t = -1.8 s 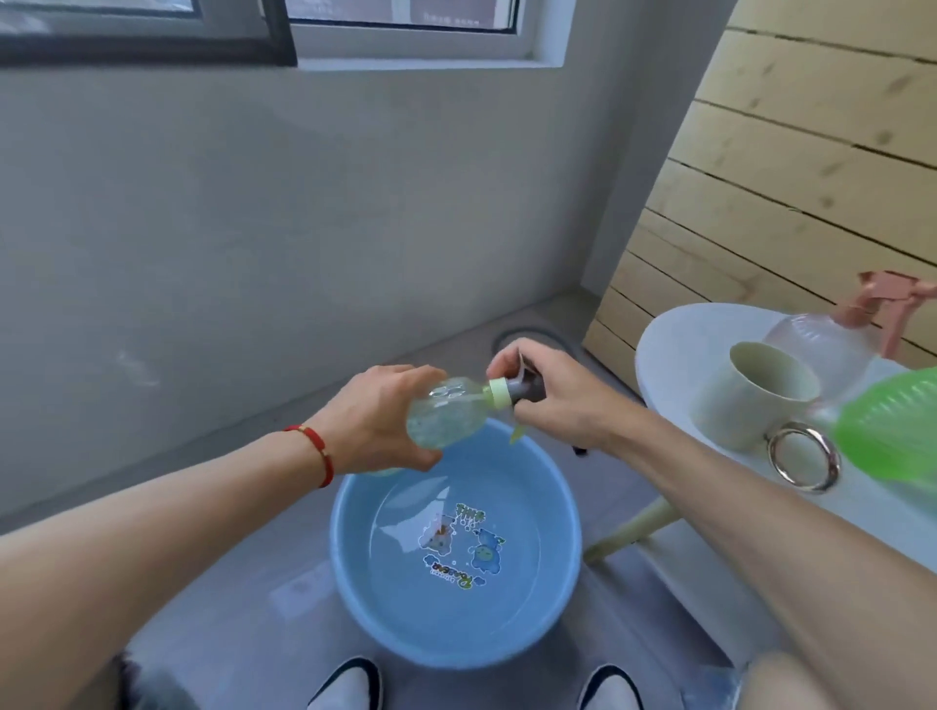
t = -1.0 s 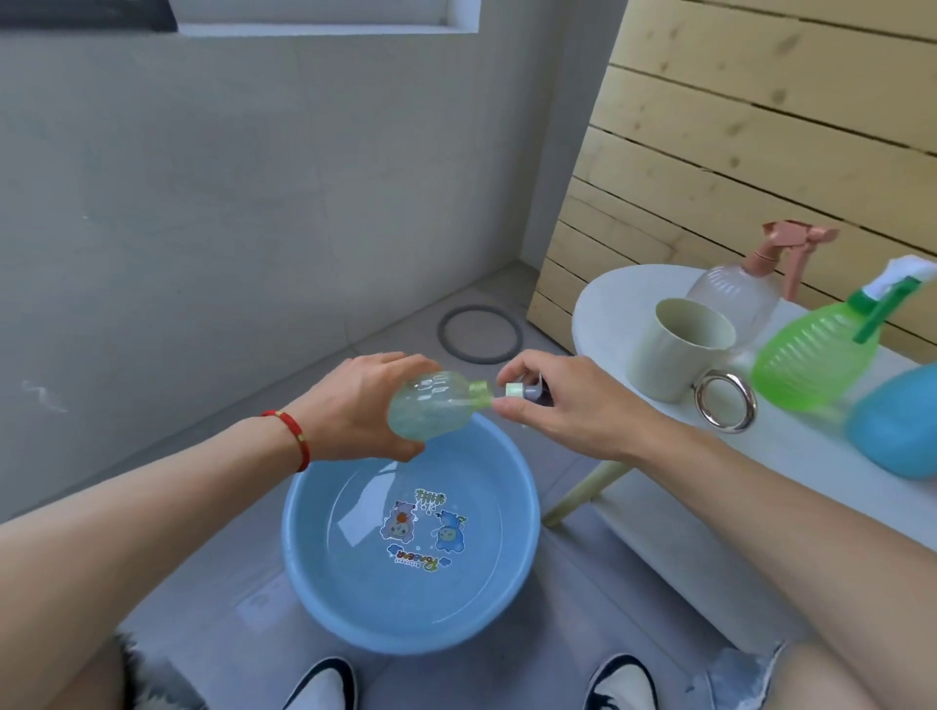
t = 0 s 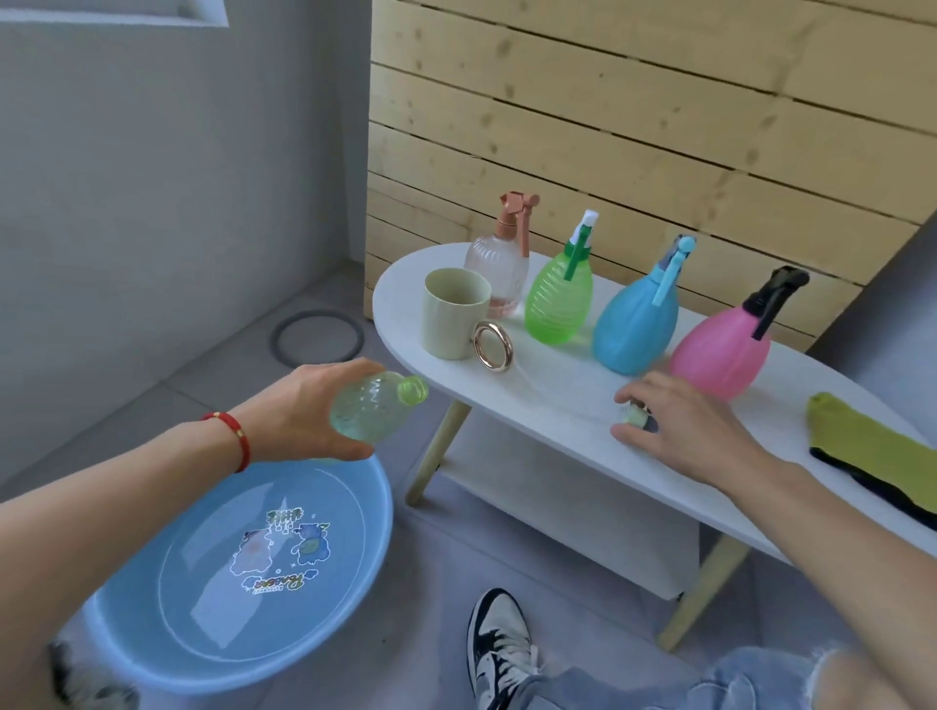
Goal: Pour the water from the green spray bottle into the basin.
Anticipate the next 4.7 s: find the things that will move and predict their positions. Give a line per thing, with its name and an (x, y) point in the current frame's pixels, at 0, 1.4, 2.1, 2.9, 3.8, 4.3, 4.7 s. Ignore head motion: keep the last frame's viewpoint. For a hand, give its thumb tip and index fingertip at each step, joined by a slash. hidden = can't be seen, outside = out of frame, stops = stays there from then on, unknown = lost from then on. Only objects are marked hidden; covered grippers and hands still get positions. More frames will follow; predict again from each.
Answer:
clear yellow-green bottle: (366, 408) (136, 524) (128, 544) (134, 496) (174, 487) (177, 491) (177, 495)
cream mug with metal ring handle: (455, 313) (295, 504) (274, 535) (237, 382) (228, 361) (224, 356) (218, 349)
left hand: (370, 448)/(389, 376) (156, 539)/(164, 466) (145, 554)/(161, 482) (161, 512)/(150, 462) (201, 494)/(188, 459) stops
right hand: (614, 422)/(618, 399) (310, 466)/(322, 478) (299, 562)/(285, 551) (284, 359)/(262, 360) (269, 357)/(241, 351) (264, 357)/(230, 349) (257, 356)/(228, 346)

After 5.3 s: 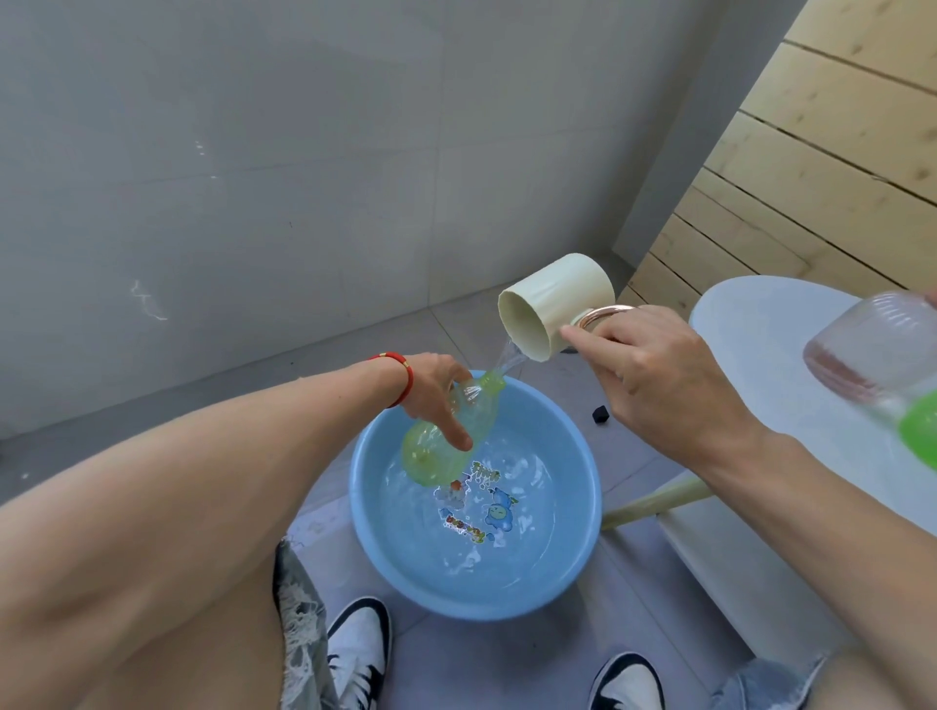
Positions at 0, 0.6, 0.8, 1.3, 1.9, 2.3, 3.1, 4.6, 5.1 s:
clear yellow-green bottle: (451, 430) (447, 427) (441, 431) (439, 429) (415, 421) (430, 419) (452, 420) (467, 431) (463, 409)
cream mug with metal ring handle: (555, 305) (537, 386) (531, 480) (491, 467) (461, 472) (532, 378) (532, 337) (554, 290) (541, 400)
left hand: (475, 448)/(470, 405) (469, 444)/(461, 384) (463, 445)/(456, 389) (463, 437)/(451, 378) (440, 435)/(427, 384) (450, 433)/(443, 382) (471, 437)/(467, 384) (489, 443)/(475, 399) (488, 420)/(460, 383)
right hand: (605, 347)/(576, 326) (569, 386)/(557, 386) (557, 461)/(550, 472) (499, 551)/(486, 529) (498, 485)/(486, 479) (586, 380)/(568, 373) (579, 350)/(557, 330) (614, 336)/(581, 312) (550, 375)/(568, 412)

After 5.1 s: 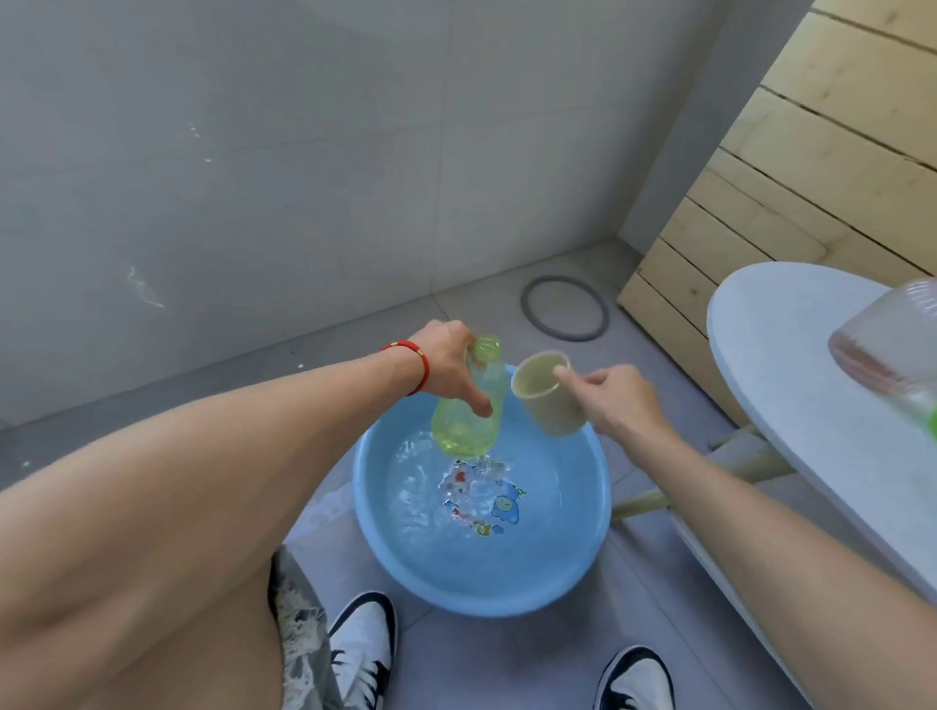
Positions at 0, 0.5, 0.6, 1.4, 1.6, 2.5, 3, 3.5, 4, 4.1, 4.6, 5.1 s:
clear yellow-green bottle: (470, 403) (453, 429) (457, 426) (440, 397) (444, 390) (469, 413) (468, 417) (466, 420) (468, 422) (468, 423) (467, 430) (470, 432)
cream mug with metal ring handle: (550, 392) (507, 467) (526, 462) (477, 475) (518, 428) (559, 324) (564, 317) (566, 314) (572, 309) (573, 307) (572, 295) (559, 299)
left hand: (495, 414)/(466, 376) (476, 434)/(451, 398) (478, 431)/(455, 400) (477, 382)/(450, 368) (485, 369)/(460, 356) (516, 410)/(490, 384) (518, 417)/(492, 384) (516, 420)/(490, 388) (519, 422)/(493, 392) (519, 423)/(494, 392) (518, 427)/(493, 398) (520, 428)/(497, 401)
right hand: (561, 367)/(578, 405) (534, 480)/(530, 485) (539, 495)/(534, 484) (513, 487)/(503, 502) (563, 436)/(548, 450) (617, 321)/(602, 352) (614, 315)/(606, 325) (611, 317)/(604, 321) (617, 318)/(604, 301) (617, 318)/(604, 299) (623, 331)/(605, 288) (619, 332)/(590, 291)

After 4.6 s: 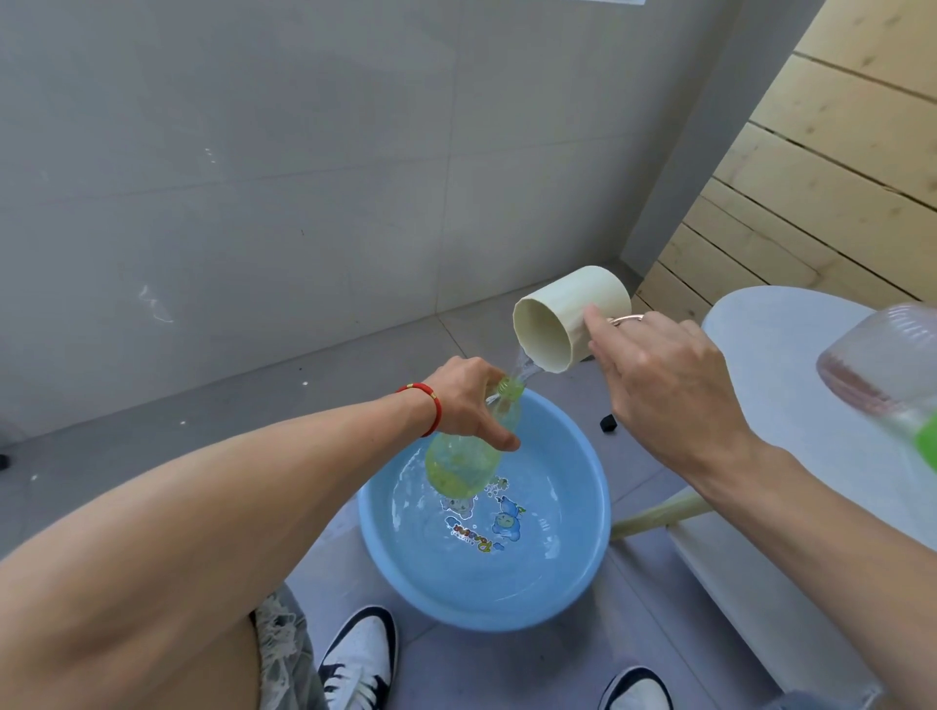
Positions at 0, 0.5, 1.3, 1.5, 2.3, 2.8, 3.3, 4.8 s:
clear yellow-green bottle: (470, 444) (473, 446) (442, 432) (439, 425) (428, 426) (451, 432) (460, 436) (465, 445)
cream mug with metal ring handle: (570, 316) (557, 320) (536, 483) (485, 479) (510, 437) (562, 370) (557, 348) (572, 314)
left hand: (519, 441)/(495, 413) (521, 443)/(499, 416) (486, 423)/(459, 405) (479, 414)/(450, 397) (477, 420)/(451, 395) (501, 434)/(473, 404) (513, 439)/(487, 407) (514, 449)/(481, 412)
right hand: (618, 350)/(600, 310) (614, 351)/(586, 312) (534, 523)/(543, 492) (506, 549)/(503, 497) (545, 430)/(540, 442) (608, 364)/(590, 366) (602, 345)/(586, 348) (605, 329)/(601, 315)

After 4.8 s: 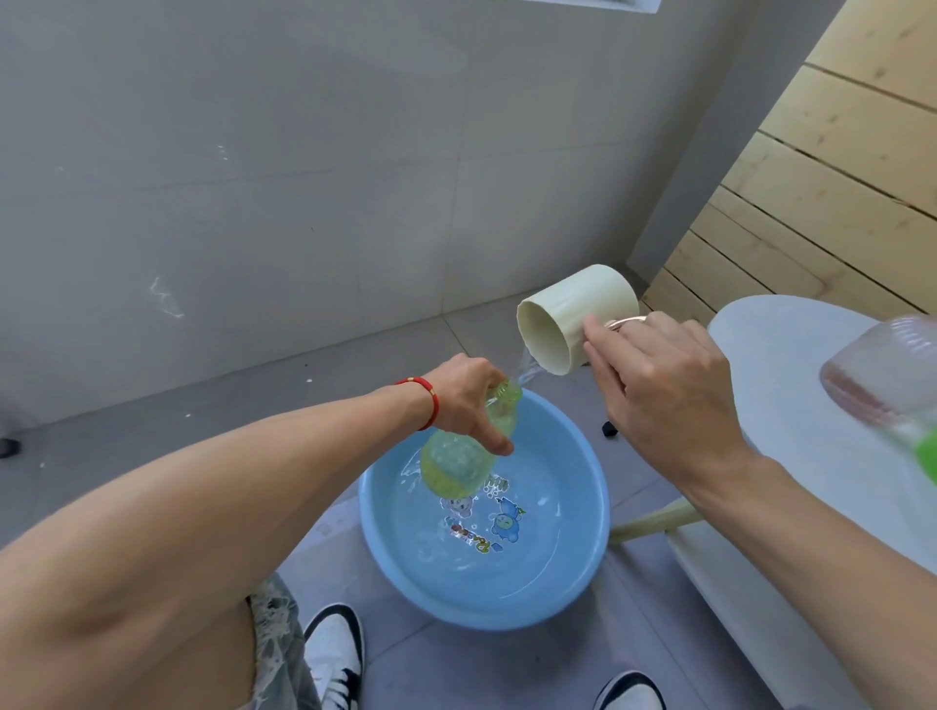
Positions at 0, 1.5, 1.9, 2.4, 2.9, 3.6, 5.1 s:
clear yellow-green bottle: (467, 444) (446, 424) (452, 417) (464, 424) (465, 426) (467, 428) (450, 432)
cream mug with metal ring handle: (575, 316) (457, 501) (521, 434) (566, 341) (556, 341) (561, 329) (545, 431)
left hand: (515, 449)/(483, 412) (489, 424)/(464, 396) (497, 416)/(469, 388) (510, 425)/(483, 393) (512, 430)/(490, 394) (513, 434)/(485, 401) (496, 435)/(464, 401)
right hand: (608, 332)/(604, 318) (488, 504)/(475, 515) (546, 426)/(549, 429) (610, 341)/(604, 336) (585, 341)/(581, 331) (587, 333)/(587, 316) (574, 472)/(558, 455)

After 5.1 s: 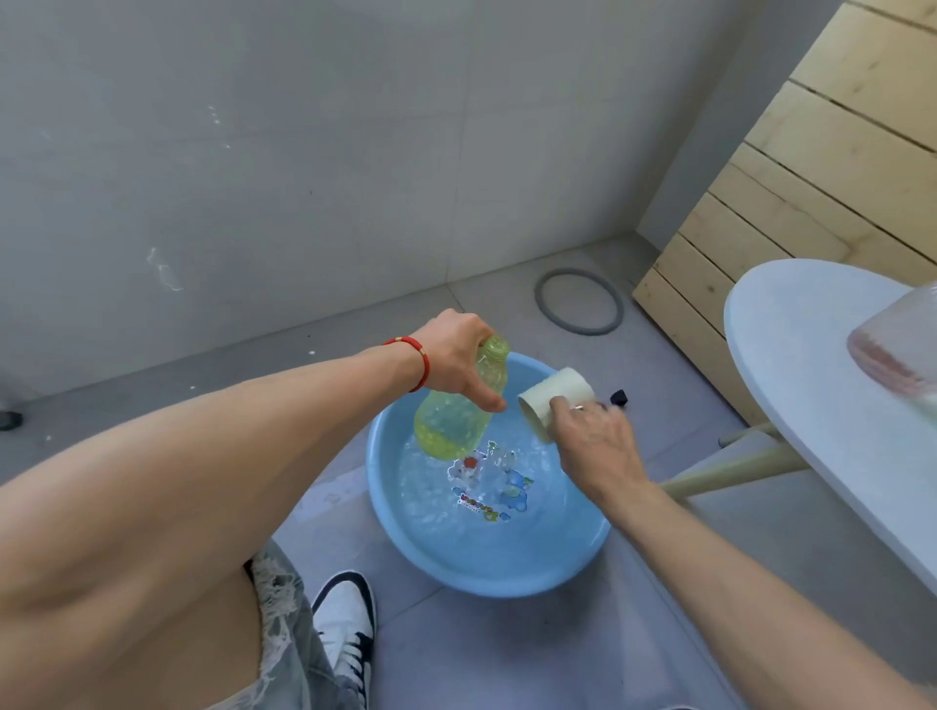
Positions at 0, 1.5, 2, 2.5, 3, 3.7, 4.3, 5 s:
clear yellow-green bottle: (460, 403) (605, 414) (588, 411) (544, 394) (543, 398) (512, 379) (485, 379) (467, 382)
gray and pale green spray head with tube: hidden hidden outside (914, 467) (777, 376) (583, 305) (534, 316) (521, 309)
cream mug with metal ring handle: (556, 401) (529, 518) (529, 518) (529, 518) (529, 518) (529, 518) (527, 487) (542, 443)
left hand: (507, 405)/(474, 371) (660, 415)/(627, 376) (648, 414)/(607, 376) (598, 389)/(564, 357) (599, 406)/(570, 368) (561, 375)/(533, 344) (521, 376)/(494, 353) (510, 377)/(487, 350)
right hand: (585, 442)/(570, 425) outside outside (846, 477)/(852, 431) (745, 393)/(772, 339) (678, 255)/(654, 269) (549, 509)/(549, 497) (572, 456)/(558, 472)

